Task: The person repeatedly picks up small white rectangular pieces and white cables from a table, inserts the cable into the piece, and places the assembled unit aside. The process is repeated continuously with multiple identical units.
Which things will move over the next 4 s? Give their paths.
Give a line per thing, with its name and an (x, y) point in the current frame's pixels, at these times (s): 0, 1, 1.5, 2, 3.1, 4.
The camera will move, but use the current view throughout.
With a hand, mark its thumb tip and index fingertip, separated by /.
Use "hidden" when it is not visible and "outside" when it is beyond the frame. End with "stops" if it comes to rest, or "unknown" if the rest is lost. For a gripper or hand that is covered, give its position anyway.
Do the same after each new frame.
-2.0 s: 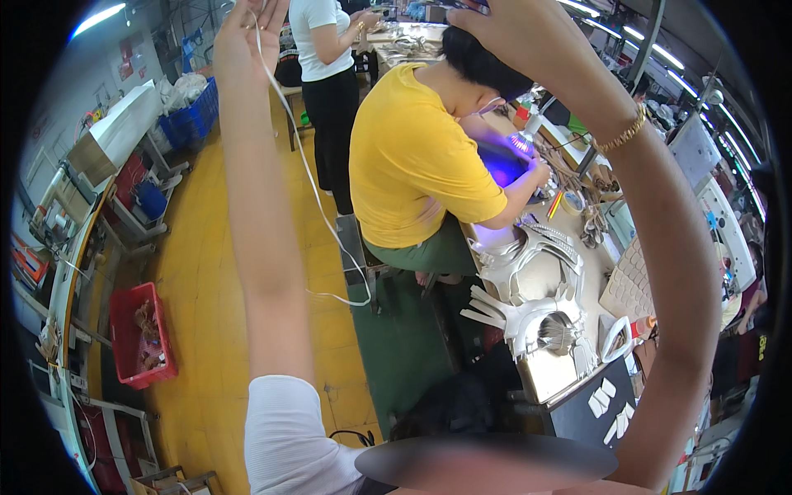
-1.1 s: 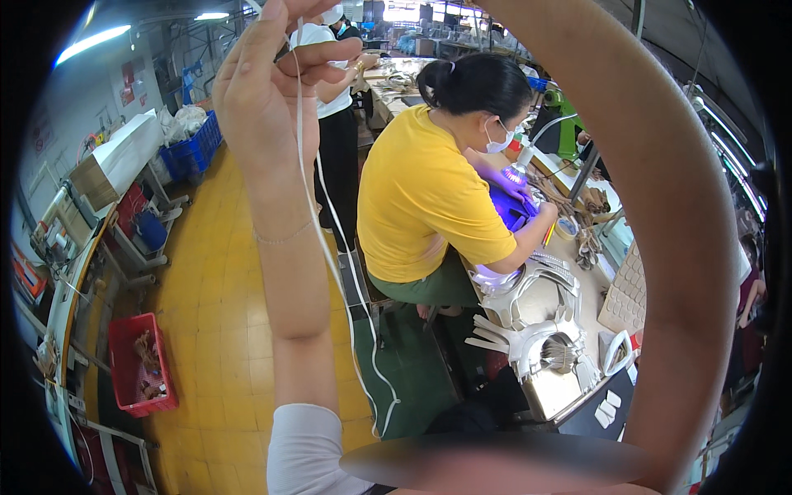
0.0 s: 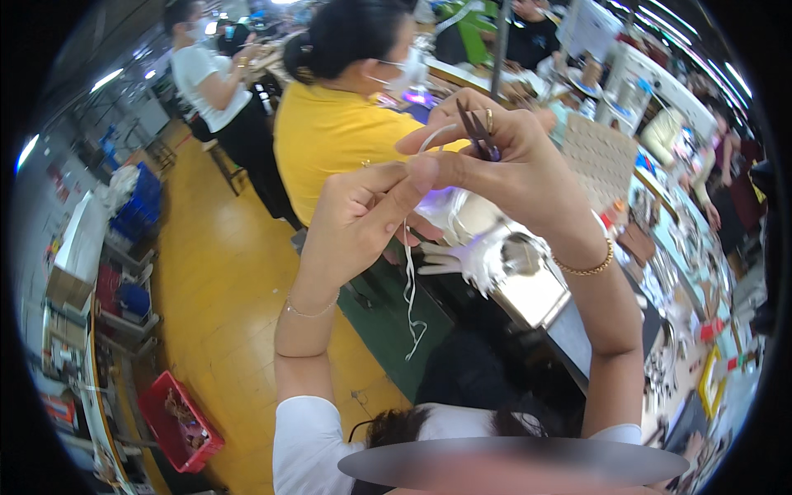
long thin white cord: (410, 272) (565, 406) (572, 369) (572, 360) (593, 382) (590, 387)
purple-handled thread snips: (479, 134) hidden (670, 403) (608, 354) (590, 344) (595, 356)
small white rectangular piece: hidden (599, 285) (599, 285) (597, 299) (571, 343) (573, 348)
left hand: (427, 177)/(439, 178) (270, 319)/(263, 330) (586, 287)/(589, 268) (585, 292)/(587, 287) (550, 369)/(567, 350) (552, 371)/(568, 351)

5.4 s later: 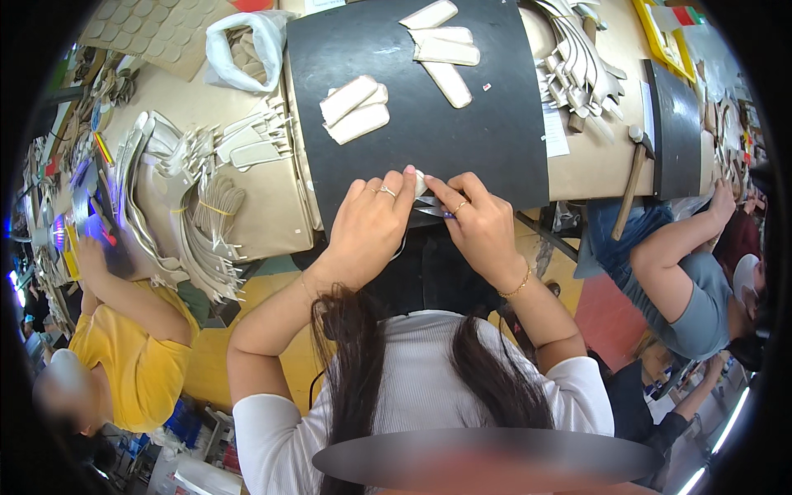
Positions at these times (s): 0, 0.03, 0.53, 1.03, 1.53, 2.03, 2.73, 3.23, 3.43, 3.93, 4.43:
long thin white cord: (400, 251) (400, 252) (376, 265) (372, 266) (373, 264) (374, 265) (385, 259) (377, 264) (383, 259) stops
purple-handled thread snips: (433, 208) (433, 209) (429, 198) (444, 171) (456, 189) (425, 212) (444, 197) (447, 202) (444, 200) (435, 196) (414, 207)
small white rectangular piece: (417, 184) (418, 185) (401, 200) (408, 193) (408, 192) (407, 186) (404, 185) (408, 184) (408, 184) (408, 185) (396, 177)
left hand: (396, 204)/(410, 168) (396, 203)/(410, 168) (387, 192)/(401, 167) (395, 198)/(397, 169) (397, 195)/(398, 168) (396, 194)/(395, 166) (390, 188)/(386, 160) (394, 187)/(389, 160) (395, 188)/(390, 161) (396, 190)/(390, 163) (394, 190)/(396, 160)
right hand: (447, 206)/(430, 180) (445, 206)/(429, 180) (448, 192)/(422, 166) (438, 173)/(434, 153) (427, 186)/(422, 173) (435, 208)/(419, 177) (441, 196)/(432, 179) (436, 200)/(430, 175) (422, 171)/(422, 159) (437, 192)/(414, 169) (428, 199)/(411, 173)

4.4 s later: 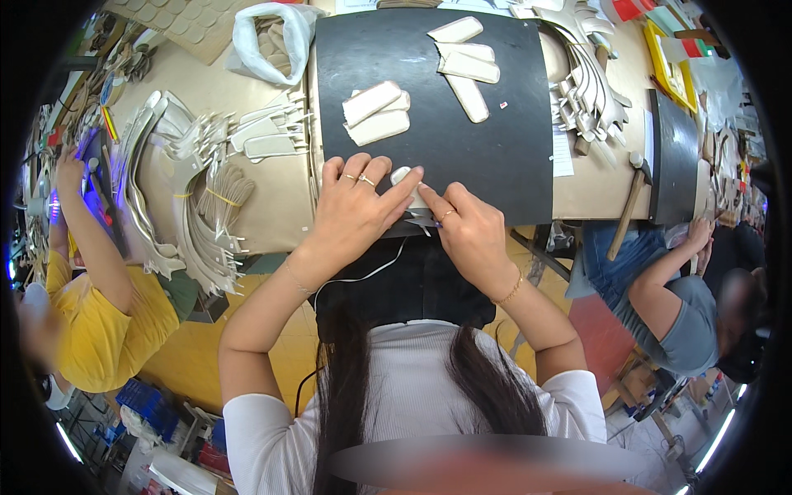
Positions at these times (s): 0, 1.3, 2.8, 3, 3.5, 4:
long thin white cord: (384, 266) (384, 261) (463, 220) (458, 216) (465, 221) (480, 215)
purple-handled thread snips: (423, 219) (470, 214) (483, 138) (485, 128) (478, 185) (518, 180)
small white rectangular piece: (407, 188) (410, 204) (271, 107) stops
small white rectangular piece: (371, 101) (371, 101) (373, 101) (374, 101) (382, 111) (412, 187)
small white rectangular piece: (396, 103) (396, 103) (396, 103) (396, 103) (396, 117) (396, 130)
small white rectangular piece: (379, 127) (379, 127) (379, 127) (379, 127) (388, 122) (426, 140)
left hand: (404, 201)/(410, 172) (400, 209)/(395, 194) (375, 119)/(360, 85) (373, 111)/(354, 101) (373, 117)/(363, 120) (412, 195)/(403, 189)
right hand: (437, 213)/(423, 185) (455, 221)/(461, 189) (463, 137)/(466, 121) (449, 123)/(470, 89) (451, 174)/(460, 166) (483, 159)/(488, 157)

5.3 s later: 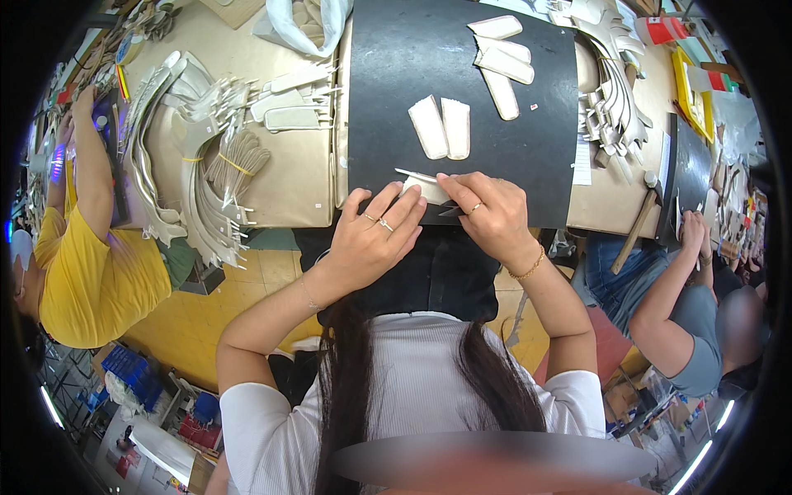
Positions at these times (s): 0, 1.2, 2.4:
long thin white cord: (423, 177) (453, 234) (448, 246)
purple-handled thread snips: (453, 210) (490, 218) (463, 228)
left hand: (410, 229)/(420, 200) (420, 226)/(435, 192) (416, 208)/(449, 189)
right hand: (454, 194)/(443, 177) (488, 213)/(473, 192) (480, 227)/(465, 194)

